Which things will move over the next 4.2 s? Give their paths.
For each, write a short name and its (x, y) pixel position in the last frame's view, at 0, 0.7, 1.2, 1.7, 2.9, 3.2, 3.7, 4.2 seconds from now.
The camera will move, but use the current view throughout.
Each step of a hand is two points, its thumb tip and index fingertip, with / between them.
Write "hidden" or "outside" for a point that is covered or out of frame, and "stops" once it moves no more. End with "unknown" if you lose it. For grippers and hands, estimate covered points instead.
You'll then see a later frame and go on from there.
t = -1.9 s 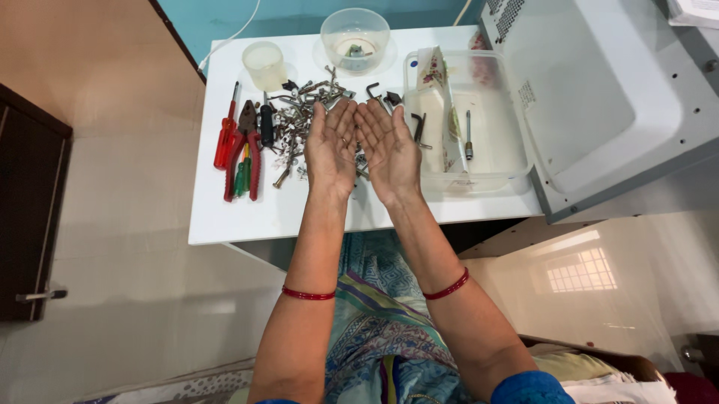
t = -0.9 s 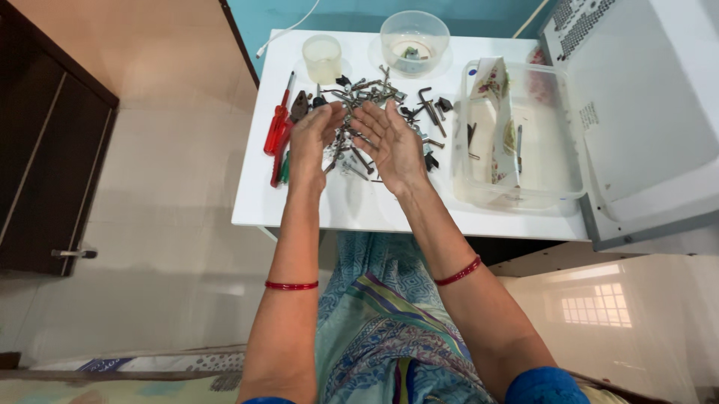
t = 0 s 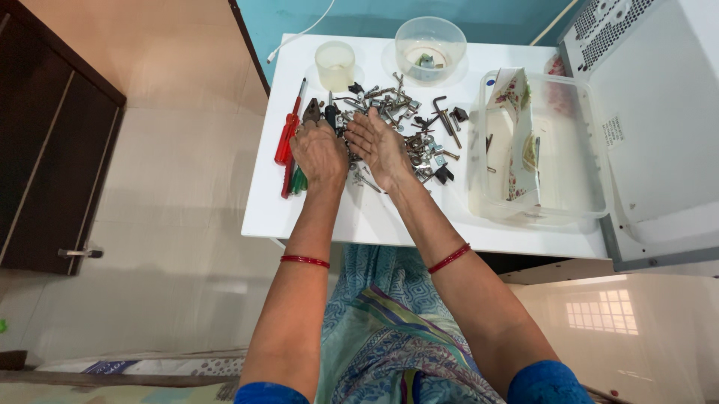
black-handled screwdriver: (330, 113) (332, 115) (365, 99) (427, 81) (564, 153) (556, 169) stops
left hand: (331, 139)/(326, 135) (336, 125)/(325, 137) (362, 130)/(365, 122) (421, 110)/(421, 96) (611, 126)/(584, 107) (597, 113)/(569, 104) (557, 93)/(553, 97) (410, 95)/(426, 94)
right hand: (374, 107)/(355, 117) (369, 113)/(357, 118) (373, 117)/(365, 104) (433, 110)/(436, 85) (586, 173)/(590, 170) (632, 149)/(621, 138) (660, 124)/(601, 107) (517, 107)/(461, 98)

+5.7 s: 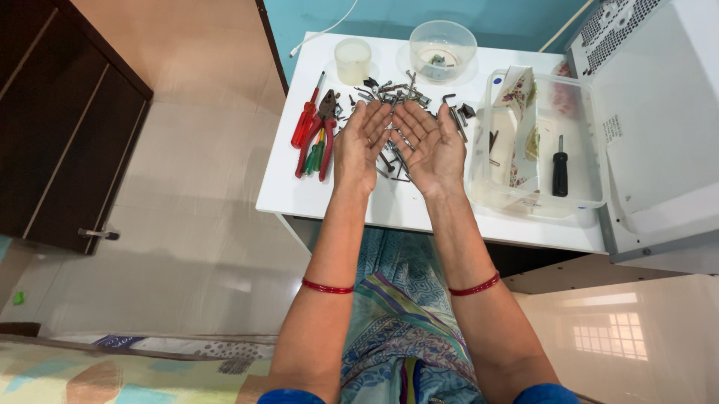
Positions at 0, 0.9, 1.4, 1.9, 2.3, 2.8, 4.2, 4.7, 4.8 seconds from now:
green screwdriver with yellow shaft: (313, 150) (318, 144) (320, 140) (322, 137) (322, 136) (322, 134) hidden hidden hidden
left hand: (358, 103)/(379, 103) (316, 135)/(317, 133) (314, 150)/(306, 150) (311, 146)/(311, 147) (320, 141)/(320, 142) (316, 143)/(316, 146) (325, 141)/(324, 144) (317, 142)/(314, 149) (320, 144)/(316, 150)
right hand: (448, 104)/(406, 104) (395, 109)/(368, 117) (363, 118)/(341, 129) (357, 118)/(337, 128) (354, 118)/(336, 129) (353, 119)/(335, 129) (355, 124)/(342, 132) stops

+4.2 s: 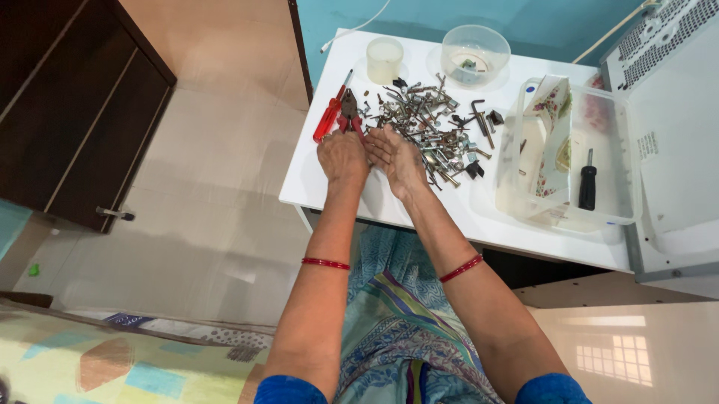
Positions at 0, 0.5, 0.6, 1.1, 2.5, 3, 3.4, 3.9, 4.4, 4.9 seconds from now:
green screwdriver with yellow shaft: hidden hidden hidden hidden hidden hidden (358, 124) (379, 110) (382, 114) (387, 119)
left hand: (353, 139)/(352, 141) (346, 139)/(342, 146) (349, 141)/(344, 147) (365, 157)/(360, 156) (369, 169)/(362, 163) (370, 163)/(365, 161) (359, 135)/(349, 135) (380, 119)/(373, 106) (379, 94)/(378, 102) (377, 86)/(380, 91)
right hand: (387, 124)/(371, 132) (391, 125)/(375, 133) (388, 127)/(373, 133) (370, 132)/(358, 136) (374, 133)/(362, 137) (374, 134)/(363, 138) (377, 133)/(368, 132) (391, 123)/(378, 120) (390, 135)/(386, 122) (395, 139)/(391, 127)

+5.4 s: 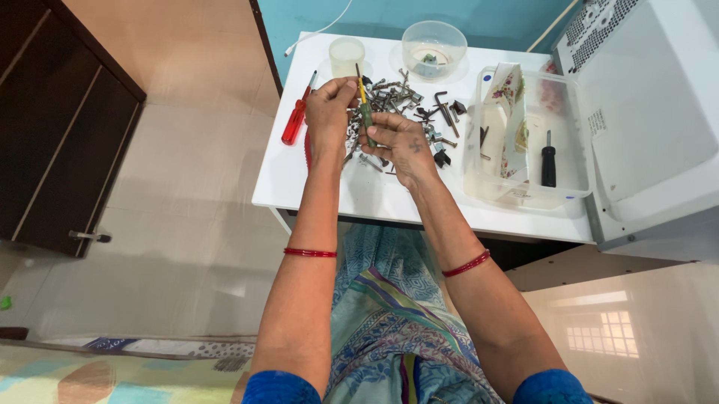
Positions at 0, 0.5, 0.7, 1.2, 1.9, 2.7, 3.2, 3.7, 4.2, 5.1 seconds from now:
green screwdriver with yellow shaft: (365, 107) (389, 98) (409, 93) (492, 88) (568, 117) (551, 175) (536, 161) stops
left hand: (351, 85)/(359, 83) (384, 94)/(388, 78) (406, 93)/(411, 76) (493, 85)/(497, 78) (577, 88)/(567, 111) (603, 116)/(570, 152) (561, 90)/(560, 107) (433, 81)/(450, 92) (354, 95)/(376, 102) (313, 126)/(316, 136)
right hand: (370, 128)/(366, 119) (395, 120)/(388, 111) (416, 114)/(409, 105) (501, 109)/(501, 93) (584, 132)/(578, 122) (576, 165)/(575, 153) (568, 120)/(558, 111) (517, 101)/(488, 95) (429, 106)/(401, 104) (360, 112)/(340, 117)

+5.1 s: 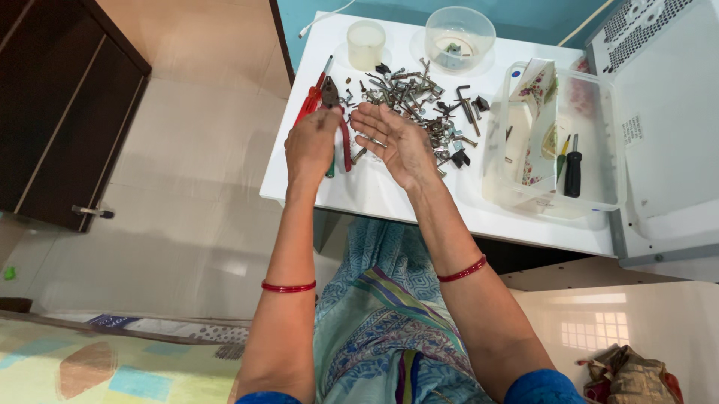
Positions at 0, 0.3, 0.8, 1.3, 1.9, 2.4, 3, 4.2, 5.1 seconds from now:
short brass bolt: (358, 156) (358, 156) (358, 156) (377, 143) (402, 126) (429, 119) (471, 106) (514, 133) (513, 176)
left hand: (334, 116)/(335, 126) (337, 146)/(327, 139) (340, 143)/(339, 135) (354, 151)/(353, 151) (397, 130)/(403, 134) (433, 129)/(432, 127) (478, 100)/(471, 113) (501, 76)/(499, 104) (445, 87)/(445, 103)
right hand: (386, 104)/(363, 107) (381, 108)/(359, 112) (387, 108)/(366, 112) (407, 107)/(385, 108) (417, 120)/(403, 117) (448, 110)/(443, 114) (496, 110)/(483, 101) (530, 144)/(525, 142) (459, 140)/(455, 119)

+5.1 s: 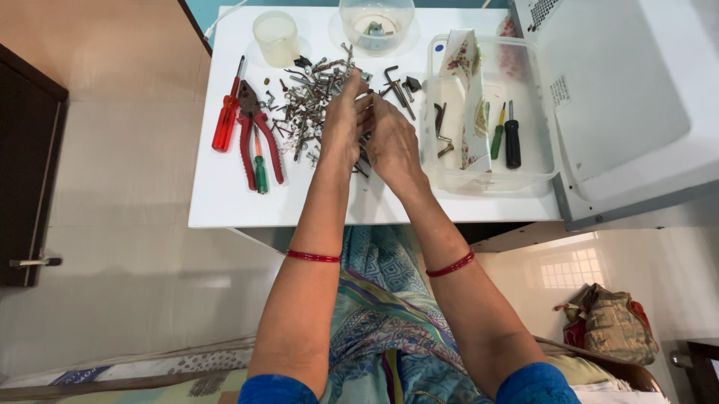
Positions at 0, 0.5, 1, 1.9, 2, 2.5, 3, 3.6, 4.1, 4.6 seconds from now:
long brass bolt: (404, 100) (404, 100) (402, 91) (373, 87) (365, 80) (366, 90) (398, 88) (454, 110) (444, 129) (444, 129)
left hand: (355, 71)/(366, 86) (356, 78)/(361, 89) (350, 78)/(356, 86) (348, 77)/(352, 82) (350, 76)/(361, 79) (362, 67)/(364, 54) (385, 67)/(389, 49) (438, 67)/(430, 59) (416, 62)/(413, 55) (340, 76)/(342, 73)
right hand: (379, 127)/(370, 106) (388, 123)/(390, 109) (396, 111)/(398, 107) (383, 107)/(395, 94) (374, 99)/(382, 85) (374, 110)/(376, 90) (401, 111)/(402, 88) (459, 129)/(452, 120) (450, 98)/(446, 90) (362, 124)/(360, 96)

